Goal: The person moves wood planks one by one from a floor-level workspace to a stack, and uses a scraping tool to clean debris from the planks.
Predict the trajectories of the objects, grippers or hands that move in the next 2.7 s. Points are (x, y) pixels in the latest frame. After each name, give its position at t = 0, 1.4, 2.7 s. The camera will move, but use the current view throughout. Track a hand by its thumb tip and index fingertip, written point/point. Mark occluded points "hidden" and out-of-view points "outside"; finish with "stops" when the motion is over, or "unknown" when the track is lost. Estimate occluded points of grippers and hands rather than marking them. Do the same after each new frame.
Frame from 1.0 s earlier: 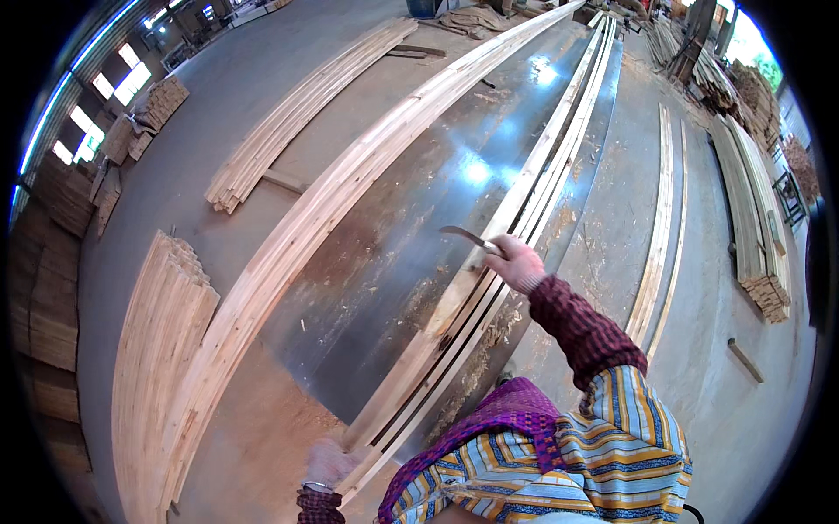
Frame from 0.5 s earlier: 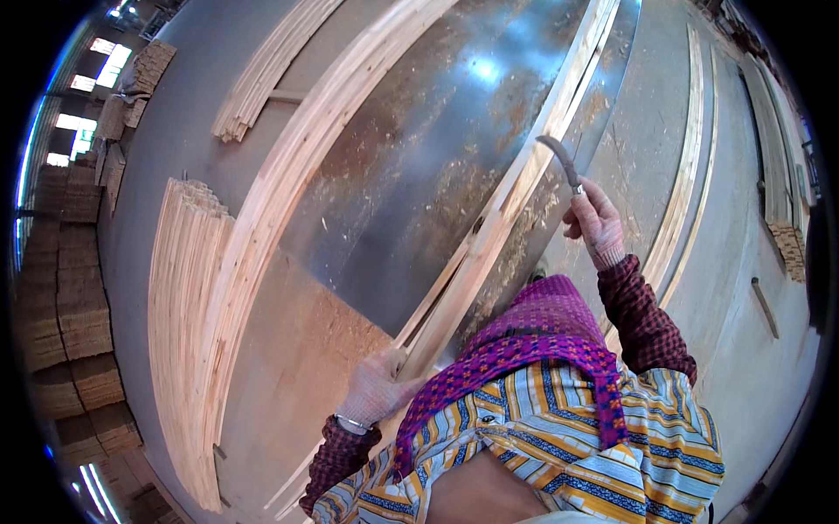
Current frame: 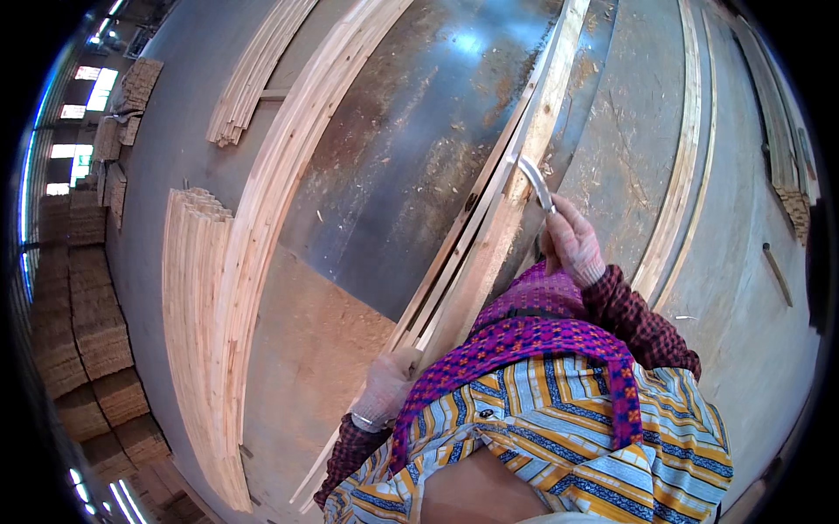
curved scraping knife: (539, 186) (473, 266) (588, 152)
long pale wood plank: (513, 199) (532, 183) (531, 194)
left hand: (436, 372)/(412, 373) (458, 361)/(441, 365) (459, 351)/(456, 351)
right hand: (551, 215)/(541, 201) (505, 279)/(493, 253) (581, 189)/(584, 168)

